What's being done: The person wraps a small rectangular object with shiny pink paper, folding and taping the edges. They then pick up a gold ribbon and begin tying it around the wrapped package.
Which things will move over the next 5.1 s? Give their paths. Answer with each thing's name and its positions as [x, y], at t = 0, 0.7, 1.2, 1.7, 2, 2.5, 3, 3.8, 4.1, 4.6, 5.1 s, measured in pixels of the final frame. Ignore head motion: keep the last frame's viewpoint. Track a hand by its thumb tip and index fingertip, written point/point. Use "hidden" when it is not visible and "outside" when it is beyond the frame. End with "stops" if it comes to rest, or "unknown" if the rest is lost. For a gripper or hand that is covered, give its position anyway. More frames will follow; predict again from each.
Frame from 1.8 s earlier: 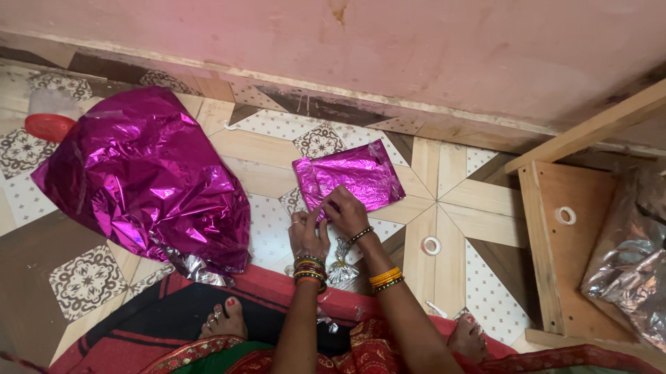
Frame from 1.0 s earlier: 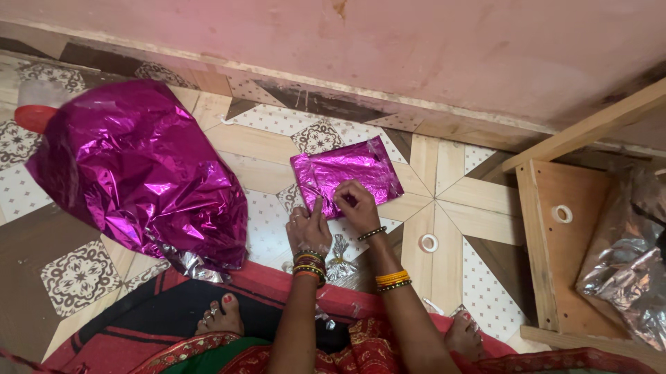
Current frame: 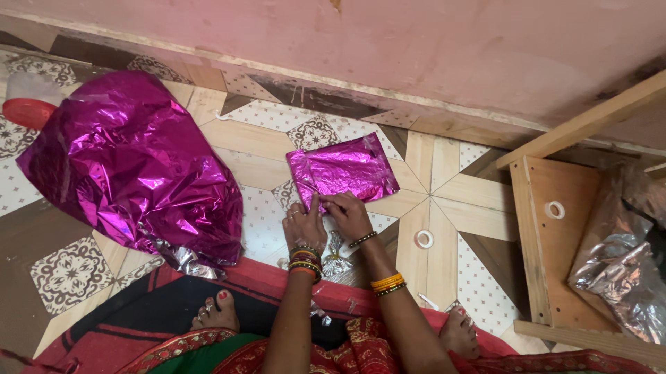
small package wrapped in shiny pink paper: [342, 172] [343, 172] [342, 171] [344, 170] [346, 170] [341, 172] [323, 176] stops
left hand: [319, 215]/[315, 193] [316, 225]/[314, 192] [316, 224]/[313, 192] [320, 223]/[313, 192] [319, 209]/[301, 188] [326, 202]/[314, 186] [344, 209]/[337, 196] [364, 212]/[360, 207] [365, 214]/[362, 209] [363, 220]/[364, 209] [363, 221]/[364, 212]
right hand: [329, 205]/[322, 197] [322, 213]/[323, 204] [320, 218]/[321, 203] [319, 213]/[321, 202] [340, 198]/[341, 194] [397, 186]/[397, 178] [377, 200]/[375, 190] [370, 212]/[374, 205] [372, 207]/[375, 205] [371, 211]/[371, 204] [369, 213]/[363, 200]

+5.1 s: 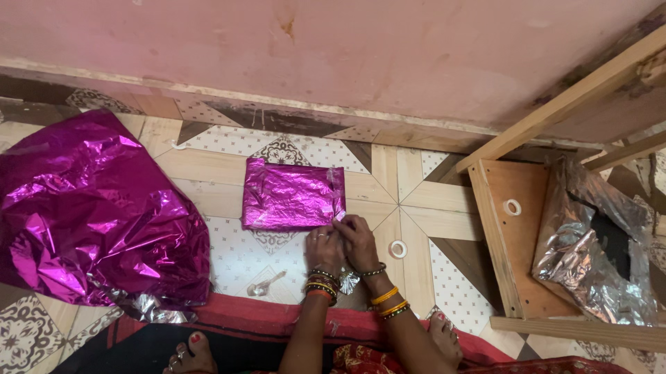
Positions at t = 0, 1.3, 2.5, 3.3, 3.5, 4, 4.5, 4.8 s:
left hand: [337, 239]/[336, 229] [331, 241]/[329, 207] [336, 233]/[323, 212] [342, 240]/[335, 221] [344, 233]/[336, 223] [338, 228]/[332, 229] [339, 226]/[333, 228] [323, 215]/[322, 214]
right hand: [342, 231]/[334, 219] [336, 248]/[335, 234] [349, 211]/[347, 206] [353, 225]/[350, 225] [352, 222]/[350, 220] [348, 221]/[348, 218] [347, 222]/[349, 217] [358, 213]/[360, 210]

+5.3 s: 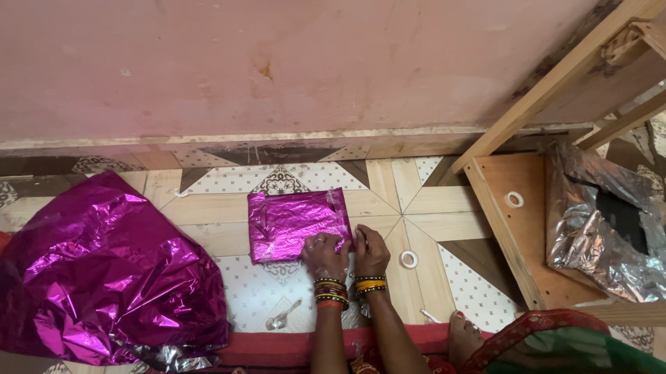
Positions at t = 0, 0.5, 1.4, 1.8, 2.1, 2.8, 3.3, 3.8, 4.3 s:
left hand: [346, 243]/[339, 241] [344, 248]/[336, 244] [341, 248]/[335, 248] [340, 248]/[333, 245] [339, 250]/[326, 232] [343, 247]/[328, 236] [340, 248]/[329, 233] [341, 249]/[330, 233] [339, 249]/[336, 238]
right hand: [360, 231]/[360, 226] [363, 232]/[363, 227] [345, 240]/[345, 229] [344, 241]/[345, 226] [345, 244]/[354, 221] [348, 239]/[358, 223] [346, 241]/[358, 223] stops

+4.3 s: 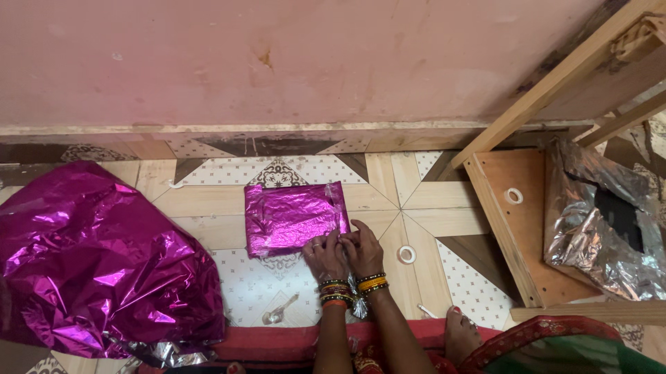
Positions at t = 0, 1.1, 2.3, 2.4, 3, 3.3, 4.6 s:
left hand: [339, 244]/[336, 233] [330, 248]/[330, 244] [322, 226]/[281, 223] [314, 224]/[267, 233] [315, 232]/[271, 230] [315, 232]/[270, 230] [302, 221]/[259, 212]

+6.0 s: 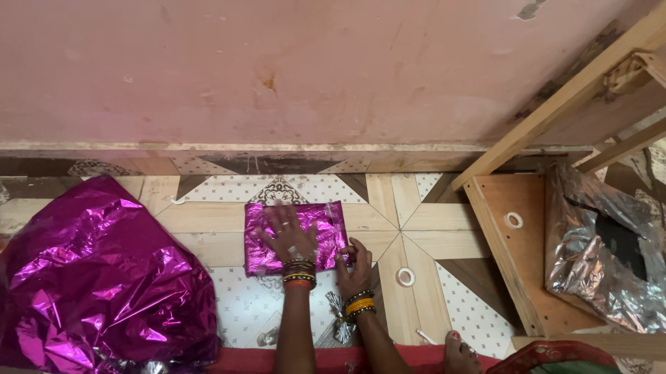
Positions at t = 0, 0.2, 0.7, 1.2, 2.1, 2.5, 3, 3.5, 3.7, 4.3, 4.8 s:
left hand: [314, 221]/[286, 202] [343, 221]/[329, 196] [352, 228]/[336, 204] [349, 235]/[332, 213] [272, 252]/[241, 249] [264, 255]/[245, 251] [297, 267]/[295, 257] [298, 261]/[295, 257] [298, 258]/[295, 255] [293, 258]/[292, 255] [280, 264]/[284, 261]
right hand: [340, 256]/[352, 238] [340, 257]/[353, 238] [342, 260]/[352, 238] [341, 262]/[351, 238] [338, 220]/[346, 207] [326, 227]/[336, 209] [321, 265]/[321, 252] [323, 261]/[324, 256] [322, 258]/[324, 254] [324, 259]/[325, 253] [329, 259]/[324, 256]

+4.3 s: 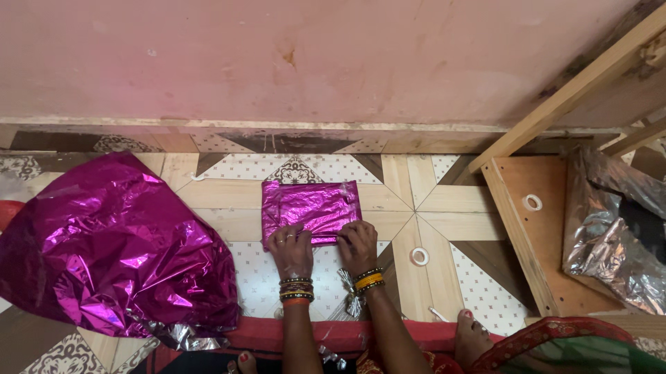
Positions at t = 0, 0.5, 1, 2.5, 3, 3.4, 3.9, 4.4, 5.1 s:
left hand: [309, 236]/[308, 232] [296, 241]/[300, 238] [300, 244]/[300, 241] [345, 242]/[342, 237] [344, 238]/[337, 239] [342, 239]/[343, 236] [344, 241]/[342, 235] [339, 239]/[344, 237] [344, 239]/[341, 232]
right hand: [339, 237]/[340, 232] [344, 237]/[340, 234] [346, 242]/[343, 237] [353, 235]/[354, 231] [351, 236]/[354, 234] [350, 237]/[353, 232] [349, 241]/[350, 235] [348, 241]/[349, 235] [359, 237]/[358, 229]

